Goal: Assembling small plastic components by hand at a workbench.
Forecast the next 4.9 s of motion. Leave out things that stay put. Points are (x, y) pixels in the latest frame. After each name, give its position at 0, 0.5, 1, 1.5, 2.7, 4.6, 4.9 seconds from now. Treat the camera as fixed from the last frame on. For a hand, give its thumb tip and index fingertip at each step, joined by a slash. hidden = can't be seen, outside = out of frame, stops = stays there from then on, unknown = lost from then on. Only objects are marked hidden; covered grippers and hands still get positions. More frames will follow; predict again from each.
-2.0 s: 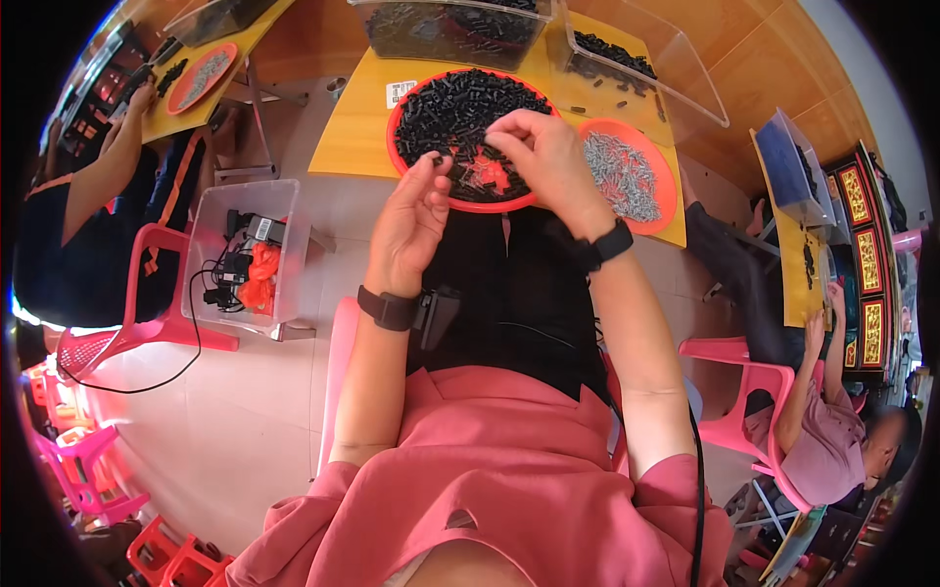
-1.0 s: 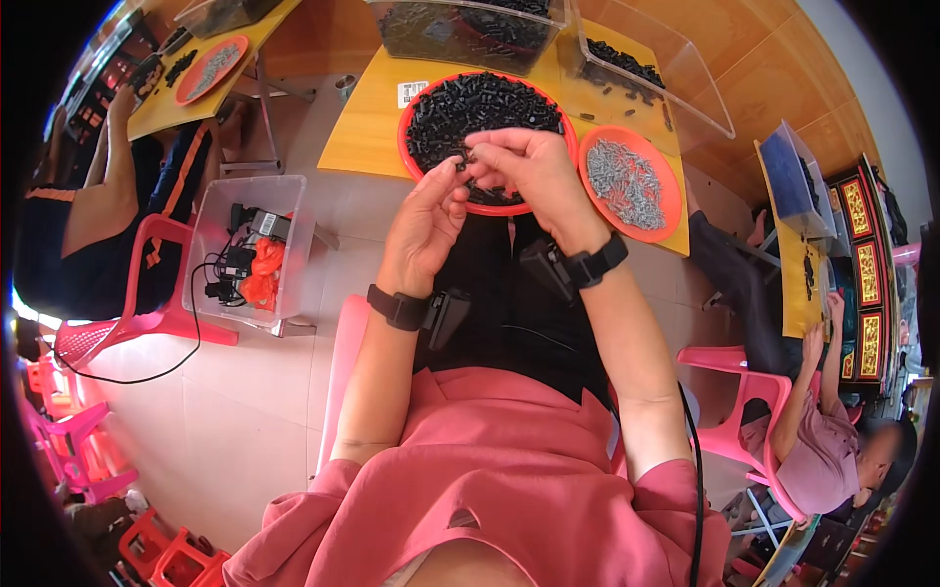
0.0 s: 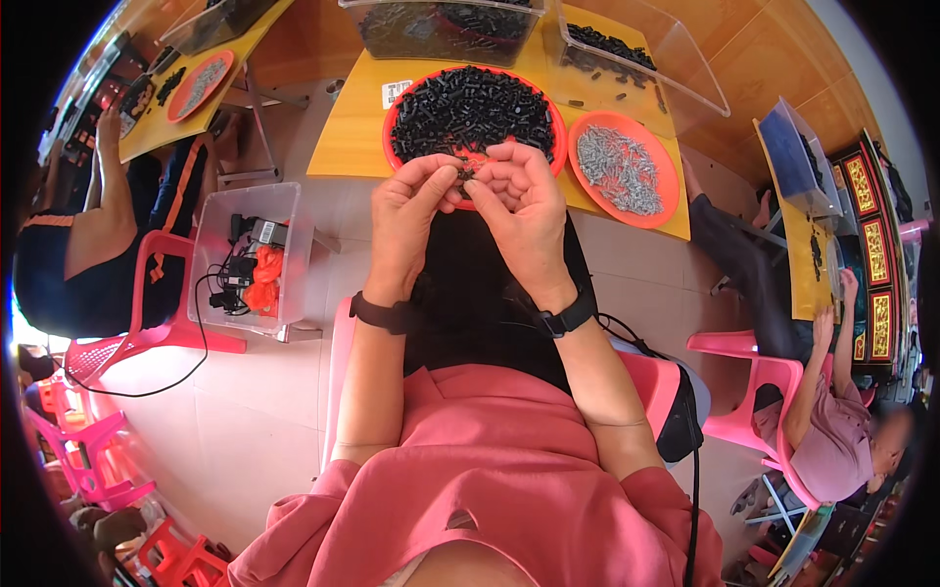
small black plastic clip: (464, 176) (472, 186) (481, 189) (509, 212) (632, 22) hidden hidden
left hand: (448, 170)/(456, 161) (457, 185)/(467, 183) (465, 175)/(477, 169) (502, 208)/(510, 228) (419, 161)/(450, 177) (434, 167)/(445, 160) (442, 169)/(452, 163)
right hand: (473, 184)/(490, 155) (477, 200)/(494, 169) (477, 209)/(477, 171) (502, 234)/(522, 203) (604, 51)/(625, 57) (482, 172)/(488, 170) (472, 177)/(480, 175)

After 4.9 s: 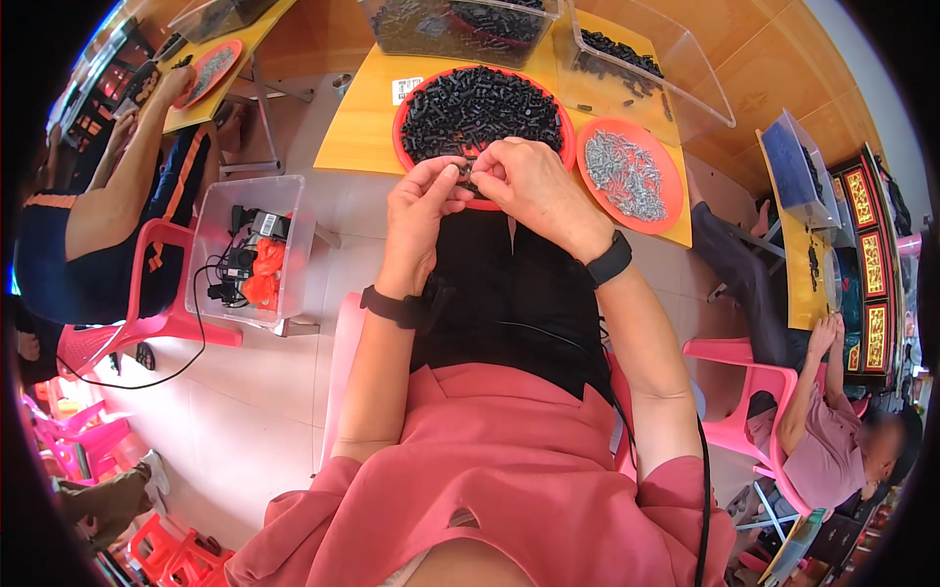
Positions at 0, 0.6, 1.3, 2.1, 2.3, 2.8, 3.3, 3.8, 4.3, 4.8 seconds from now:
small black plastic clip: (463, 170) (457, 164) (430, 158) (437, 167) (436, 168) (437, 168) (460, 171) stops
left hand: (452, 168)/(462, 162) (440, 166)/(456, 160) (414, 160)/(429, 155) (421, 163)/(436, 160) (422, 164)/(437, 160) (422, 163)/(437, 160) (443, 165)/(456, 166) (448, 168)/(459, 171) (442, 161)/(451, 151) (446, 162)/(458, 154)
right hand: (483, 177)/(490, 175) (505, 154)/(511, 150) (474, 153)/(474, 150) (477, 150)/(478, 149) (475, 149)/(481, 146) (470, 147)/(478, 145) (463, 159)/(462, 155) (474, 166)/(469, 155) (469, 171)/(471, 169) (479, 175)/(484, 170)

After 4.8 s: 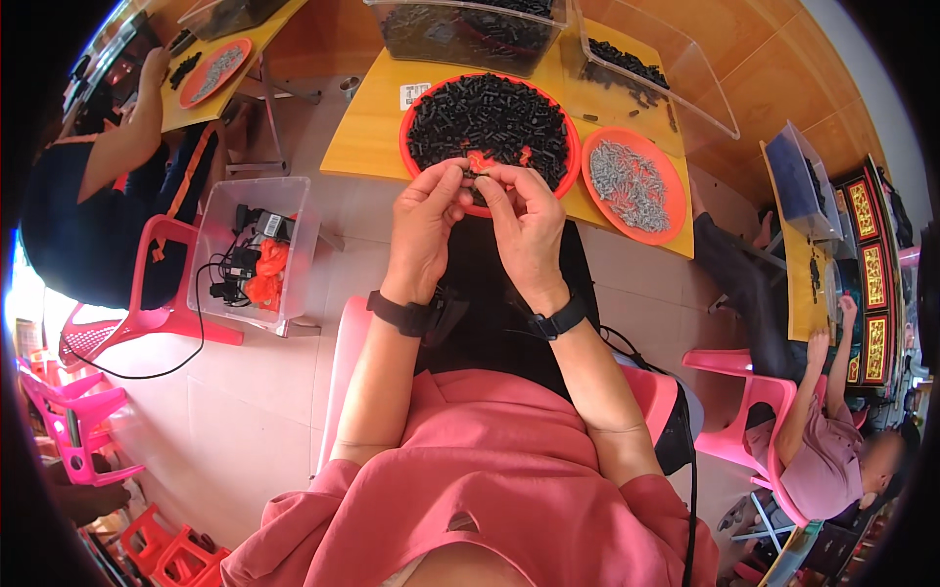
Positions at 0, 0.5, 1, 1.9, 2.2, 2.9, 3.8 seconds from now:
small black plastic clip: (470, 176) (480, 181) (493, 186) (523, 210) (520, 219) (516, 225) hidden
left hand: (453, 169)/(464, 161) (464, 174)/(474, 170) (477, 179)/(487, 177) (510, 204)/(514, 209) (512, 216)/(515, 238) (503, 196)/(518, 234) (244, 437)/(336, 407)
right hand: (485, 183)/(490, 178) (490, 193)/(497, 182) (496, 200)/(500, 191) (513, 233)/(524, 198) (519, 239)/(538, 217) (512, 237)/(533, 233) (591, 128)/(593, 135)

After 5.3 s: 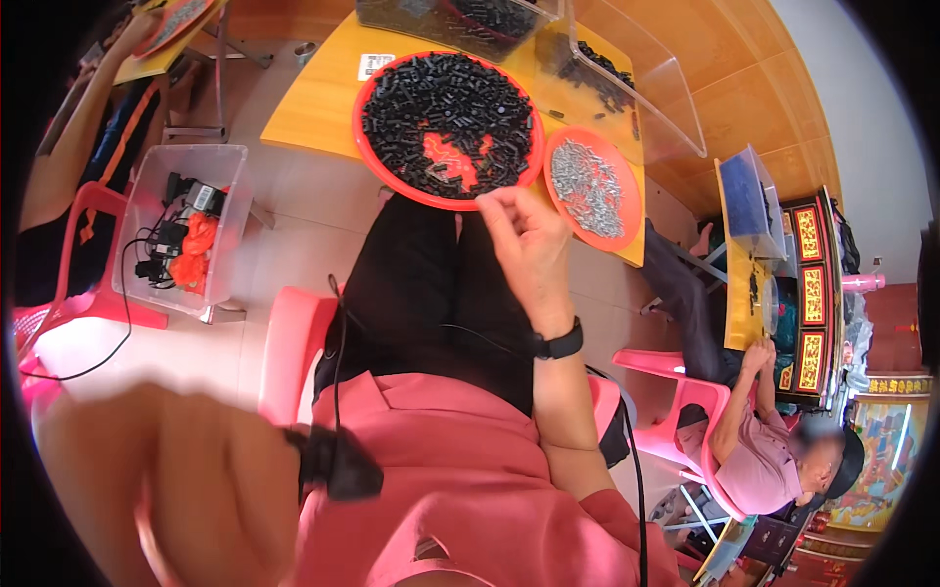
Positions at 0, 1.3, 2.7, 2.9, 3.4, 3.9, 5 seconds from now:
right hand: (477, 199)/(482, 205) (413, 167)/(411, 158) (405, 158)/(412, 159) (416, 156)/(422, 156) (402, 161)/(410, 160) (406, 165)/(411, 158) (400, 159)/(413, 158)

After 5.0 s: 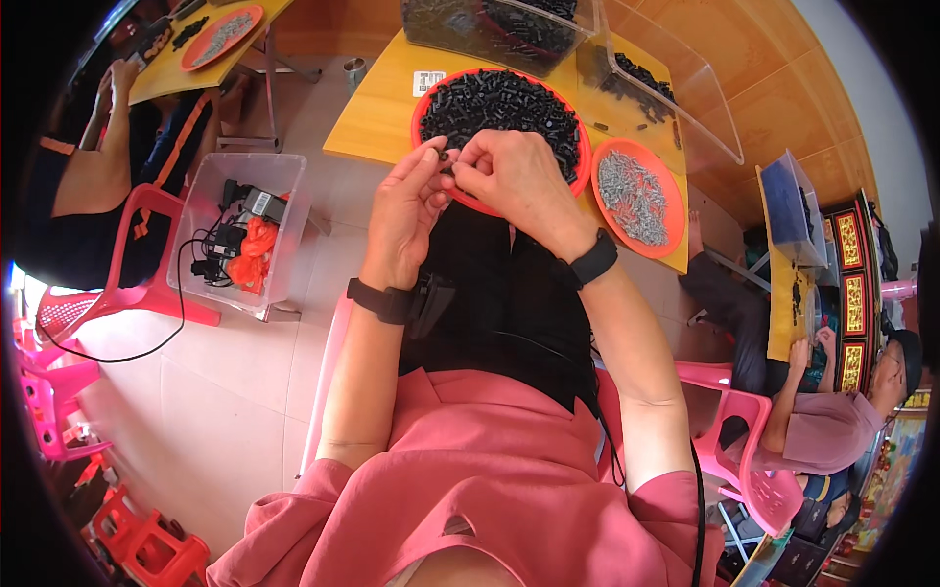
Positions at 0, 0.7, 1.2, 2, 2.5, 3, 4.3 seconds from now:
small black plastic clip: (444, 156) (444, 160) (449, 160) (491, 170) (501, 178) (511, 189) (526, 216)
left hand: (430, 150)/(442, 139) (434, 155)/(450, 145) (435, 155)/(450, 146) (476, 163)/(489, 152) (489, 172)/(498, 157) (492, 174)/(504, 169) (513, 202)/(516, 194)
right hand: (464, 168)/(475, 167) (518, 162)/(522, 159) (526, 187)/(526, 180) (507, 184)/(508, 172) (513, 191)/(522, 171) (518, 198)/(555, 156) (524, 224)/(533, 187)

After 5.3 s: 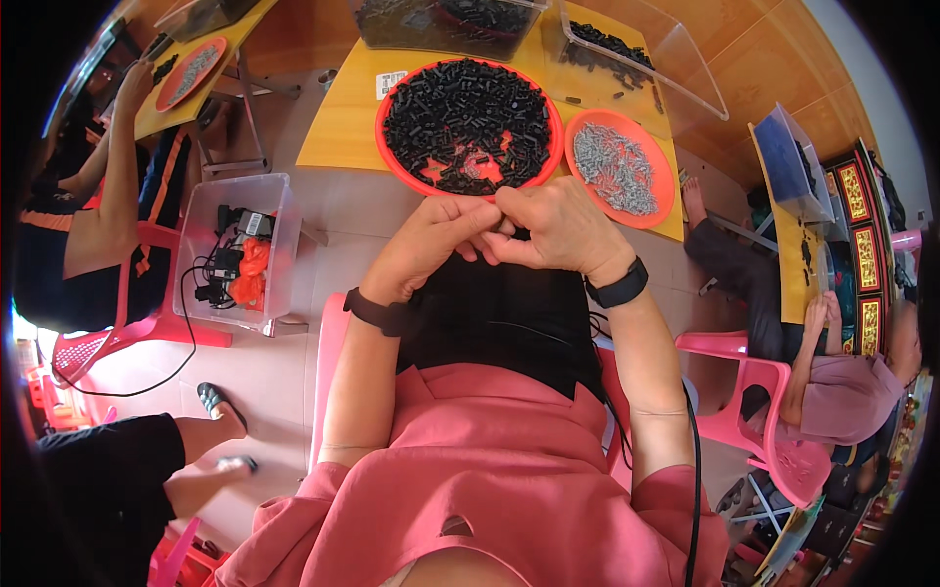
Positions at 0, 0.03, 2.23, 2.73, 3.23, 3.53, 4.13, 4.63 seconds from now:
left hand: (494, 212)/(505, 233) (494, 210)/(505, 232) (381, 159)/(391, 155) (392, 155)/(399, 151) (483, 166)/(503, 158) (467, 163)/(483, 161) (408, 154)/(423, 149) (410, 155)/(424, 148)
right hand: (489, 241)/(518, 225) (489, 240)/(518, 225) (456, 142)/(462, 139) (452, 139)/(453, 133) (495, 158)/(506, 124) (490, 156)/(498, 128) (502, 151)/(507, 149) (494, 159)/(498, 156)

